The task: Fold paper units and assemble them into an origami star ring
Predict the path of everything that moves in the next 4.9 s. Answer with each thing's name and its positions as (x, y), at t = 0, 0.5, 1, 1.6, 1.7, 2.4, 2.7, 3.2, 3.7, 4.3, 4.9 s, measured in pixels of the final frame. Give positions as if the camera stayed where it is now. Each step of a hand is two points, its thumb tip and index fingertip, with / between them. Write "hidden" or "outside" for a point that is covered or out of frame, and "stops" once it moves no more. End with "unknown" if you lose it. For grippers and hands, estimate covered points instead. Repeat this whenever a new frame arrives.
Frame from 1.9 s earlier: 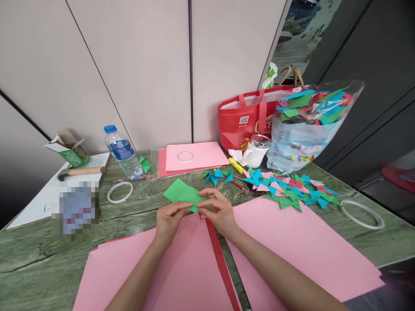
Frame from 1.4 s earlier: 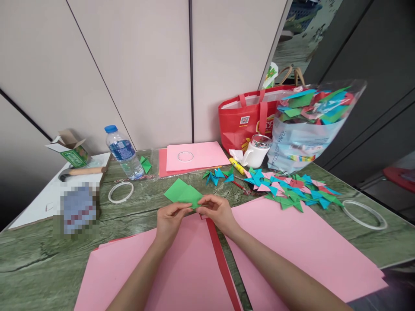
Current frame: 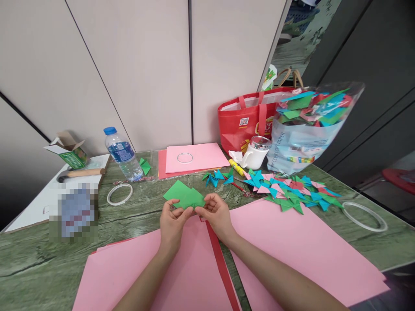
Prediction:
green folded paper unit: (192, 200) (192, 202) (193, 206) (191, 203) (190, 203) (192, 206) (194, 207) (189, 211) (189, 209) (195, 206) (195, 209)
left hand: (193, 207)/(180, 202) (193, 208)/(184, 204) (196, 213)/(194, 213) (196, 209)/(193, 210) (195, 209)/(192, 209) (197, 210)/(195, 214) (191, 205)/(191, 213) (189, 205)/(186, 197) (188, 204)/(186, 200) (195, 209)/(197, 217) (193, 204)/(194, 217)
right hand: (197, 208)/(207, 202) (196, 210)/(204, 198) (194, 213)/(196, 211) (195, 213)/(197, 203) (196, 211)/(197, 202) (197, 209)/(199, 204) (196, 209)/(199, 208) (195, 215)/(196, 202) (195, 213)/(197, 203) (199, 208)/(201, 201) (198, 207)/(199, 204)

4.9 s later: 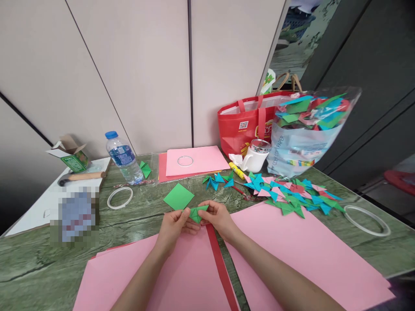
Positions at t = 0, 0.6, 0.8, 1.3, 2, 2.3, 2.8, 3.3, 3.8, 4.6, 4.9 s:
left hand: (193, 208)/(194, 221) (199, 213)/(193, 223) (197, 212)/(195, 219) (198, 217)/(194, 223) (196, 215)/(196, 221) (195, 215)/(197, 218) (195, 214)/(192, 207) (198, 218)/(194, 211) (197, 213)/(198, 219) (198, 214)/(197, 223) (199, 215)/(196, 226)

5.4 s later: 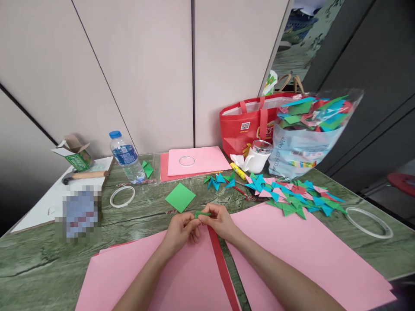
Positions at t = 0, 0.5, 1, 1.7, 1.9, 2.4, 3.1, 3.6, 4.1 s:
green folded paper unit: (200, 214) (200, 221) (193, 206) (204, 179) stops
green paper square: (180, 198) (180, 198) (180, 198) (180, 198) (180, 197) (181, 199) (199, 200) (197, 209) (197, 210)
left hand: (202, 218)/(197, 230) (206, 222)/(199, 235) (193, 209)/(191, 216) (190, 212)/(189, 216) (183, 214)/(187, 204) (179, 211)/(184, 214) (185, 207)/(179, 191) (192, 210)/(181, 192) (190, 208)/(189, 203)
right hand: (198, 216)/(203, 220) (198, 213)/(202, 219) (207, 219)/(200, 222) (210, 212)/(202, 196) (207, 212)/(200, 195) (204, 213)/(203, 197) (201, 209)/(201, 199) (198, 215)/(203, 204) (199, 213)/(200, 206)

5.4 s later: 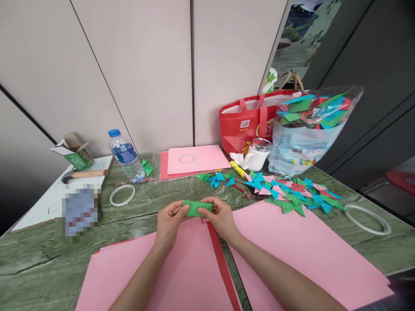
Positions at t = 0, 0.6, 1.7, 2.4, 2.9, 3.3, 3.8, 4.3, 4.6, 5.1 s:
left hand: (191, 206)/(189, 203) (195, 211)/(190, 202) (195, 211)/(192, 205) (196, 212)/(191, 205) (193, 211)/(188, 204) (198, 217)/(193, 213) (197, 214)/(192, 210) (198, 216)/(192, 214) stops
right hand: (199, 209)/(201, 204) (199, 209)/(202, 208) (199, 210)/(202, 207) (195, 220)/(199, 200) (197, 217)/(201, 201) (196, 218)/(200, 204) (197, 216)/(201, 203) (198, 221)/(198, 205) stops

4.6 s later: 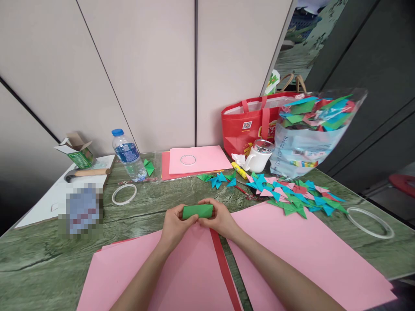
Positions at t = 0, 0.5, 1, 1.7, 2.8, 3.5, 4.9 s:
green paper square: (198, 211) (196, 210) (190, 205) (198, 208) (195, 207) (199, 213) (199, 208)
left hand: (199, 216)/(194, 216) (199, 215)/(194, 215) (195, 209)/(189, 208) (201, 215)/(198, 208) (195, 208)/(189, 191) (197, 210)/(196, 201) (200, 213)/(200, 207)
right hand: (200, 222)/(199, 206) (201, 219)/(201, 206) (201, 212)/(203, 201) (201, 210)/(204, 202) (198, 223)/(200, 206) (204, 208)/(206, 195) (202, 209)/(204, 196)

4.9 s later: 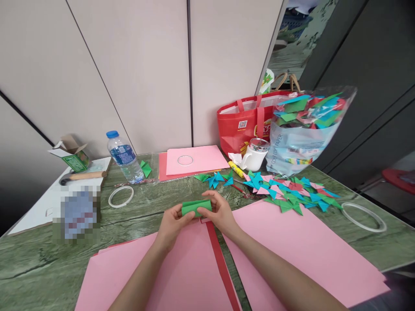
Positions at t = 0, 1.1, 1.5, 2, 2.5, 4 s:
right hand: (199, 209)/(202, 196) (199, 210)/(195, 207) (198, 209)/(196, 208) (198, 209)/(197, 209) (199, 208)/(197, 209) (197, 213)/(198, 204)

